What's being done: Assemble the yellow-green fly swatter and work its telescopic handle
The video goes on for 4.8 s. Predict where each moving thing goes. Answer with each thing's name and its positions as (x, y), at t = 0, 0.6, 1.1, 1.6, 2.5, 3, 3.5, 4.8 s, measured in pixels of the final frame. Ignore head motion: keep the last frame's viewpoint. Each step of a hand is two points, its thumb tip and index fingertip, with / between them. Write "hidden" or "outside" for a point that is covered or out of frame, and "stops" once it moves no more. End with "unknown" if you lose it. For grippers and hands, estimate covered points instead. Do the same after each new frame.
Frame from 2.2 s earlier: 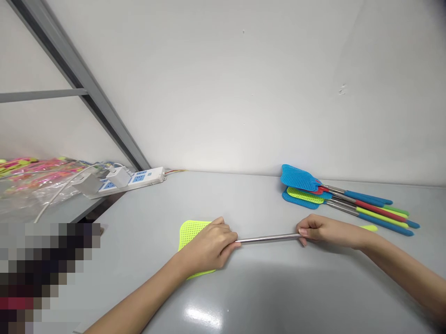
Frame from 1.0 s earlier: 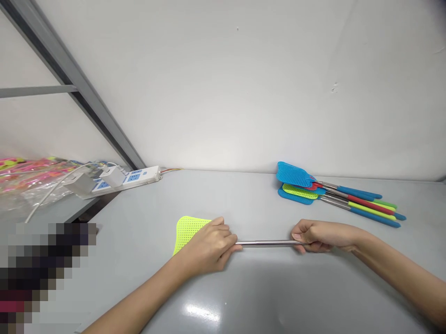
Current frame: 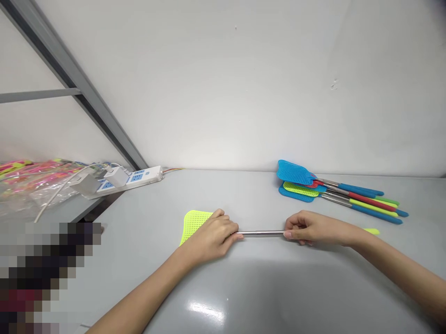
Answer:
yellow-green fly swatter with metal shaft: (272, 233) (272, 242) (276, 247) (274, 243) (274, 225) (273, 224) (273, 225) (275, 236)
left hand: (243, 236)/(231, 244) (242, 242)/(232, 251) (247, 247)/(235, 255) (247, 244)/(235, 252) (228, 231)/(240, 207) (225, 226)/(240, 212) (233, 228)/(241, 214) (246, 240)/(237, 249)
right hand: (286, 236)/(296, 244) (280, 241)/(296, 257) (284, 246)/(299, 261) (283, 238)/(293, 259) (287, 226)/(290, 243) (284, 230)/(298, 241) (283, 231)/(289, 240) (280, 234)/(288, 246)

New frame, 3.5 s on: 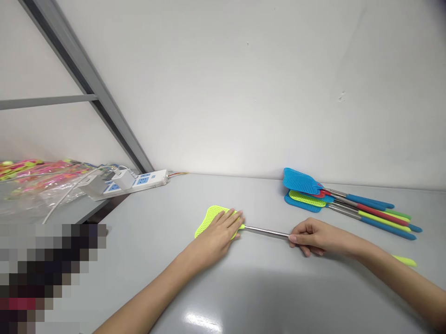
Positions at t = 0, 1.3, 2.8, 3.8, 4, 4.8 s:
yellow-green fly swatter with metal shaft: (280, 235) (282, 246) (283, 248) (281, 250) stops
left hand: (238, 236)/(247, 222) (252, 249)/(242, 259) (255, 248)/(246, 254) (257, 256)/(243, 262) stops
right hand: (291, 241)/(296, 251) (287, 244)/(295, 257) (290, 251)/(292, 260) (290, 256)/(293, 262) (287, 255)/(292, 261) (293, 269)/(291, 265)

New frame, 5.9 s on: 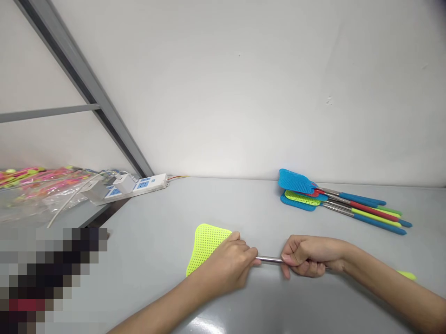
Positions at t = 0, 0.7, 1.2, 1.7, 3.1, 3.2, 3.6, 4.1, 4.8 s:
yellow-green fly swatter with metal shaft: (277, 260) (274, 246) (274, 244) (274, 245) (271, 243) (271, 244) (272, 246) (271, 245) (267, 250)
left hand: (259, 260)/(247, 270) (249, 244)/(242, 255) (248, 243)/(243, 253) (248, 247)/(246, 254) (231, 251)/(240, 251) (231, 252)/(240, 252) (248, 246)/(243, 253) (251, 247)/(241, 255) (251, 250)/(242, 259)
right hand: (284, 264)/(289, 279) (290, 260)/(293, 263) (292, 261)/(290, 261) (299, 271)/(288, 260) (295, 255)/(283, 258) (295, 256)/(284, 259) (298, 257)/(286, 259) (281, 252)/(288, 261) (270, 251)/(282, 261)

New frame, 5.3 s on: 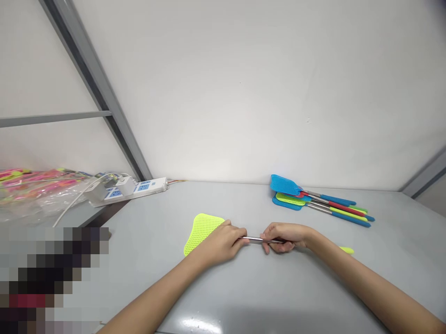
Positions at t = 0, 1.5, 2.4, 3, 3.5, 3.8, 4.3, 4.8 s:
yellow-green fly swatter with metal shaft: (261, 239) (264, 241) (268, 251) (266, 250) (267, 240) (267, 239) (267, 238) (264, 248)
left hand: (248, 240)/(241, 247) (227, 216)/(218, 222) (233, 220)/(223, 226) (233, 219)/(225, 223) (250, 251)/(253, 226) (249, 248)/(255, 232) (237, 239)/(250, 231) (242, 247)/(245, 251)
right hand: (262, 239)/(268, 254) (267, 243)/(271, 255) (270, 253)/(279, 262) (264, 245)/(269, 264) (269, 243)/(271, 255) (268, 240)/(271, 251) (268, 239)/(271, 251) (265, 251)/(274, 260)

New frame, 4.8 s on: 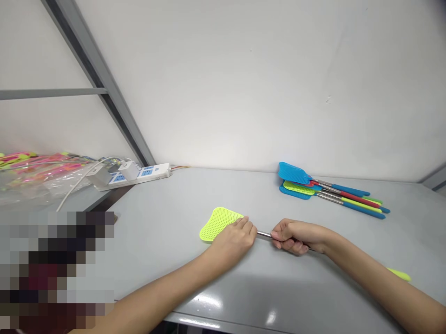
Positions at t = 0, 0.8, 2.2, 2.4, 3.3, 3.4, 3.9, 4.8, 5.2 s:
yellow-green fly swatter with metal shaft: (270, 236) (267, 223) (260, 226) (258, 224) (257, 226) (257, 226) (254, 220) stops
left hand: (247, 233)/(250, 237) (251, 221)/(249, 229) (250, 226)/(242, 232) (249, 226)/(243, 230) (249, 227)/(241, 233) (249, 227)/(241, 232) (242, 219)/(233, 226) (239, 218)/(234, 224) (240, 220)/(236, 224)
right hand: (271, 238)/(281, 247) (277, 220)/(277, 236) (284, 225)/(288, 235) (283, 226)/(287, 236) (278, 228)/(285, 240) (279, 228)/(285, 240) (282, 223)/(287, 238) (293, 216)/(298, 230) (294, 217)/(304, 230)

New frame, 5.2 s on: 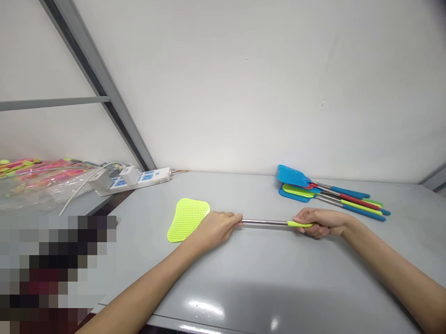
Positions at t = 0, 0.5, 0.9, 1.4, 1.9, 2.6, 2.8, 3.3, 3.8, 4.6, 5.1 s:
left hand: (239, 223)/(236, 228) (240, 225)/(236, 227) (241, 225)/(235, 228) (241, 221)/(232, 228) (243, 224)/(236, 231) (240, 222)/(236, 227) (241, 220)/(236, 225) (247, 222)/(243, 227) (248, 224)/(243, 231) (245, 226)/(232, 235) (246, 230)/(234, 239)
right hand: (294, 220)/(303, 233) (292, 221)/(305, 234) (291, 220)/(300, 235) (288, 221)/(289, 226) (289, 226)/(293, 240) (287, 226)/(294, 240) (287, 226)/(293, 240) (287, 228)/(292, 239) (288, 227)/(290, 237) (293, 225)/(300, 236) (291, 222)/(305, 239)

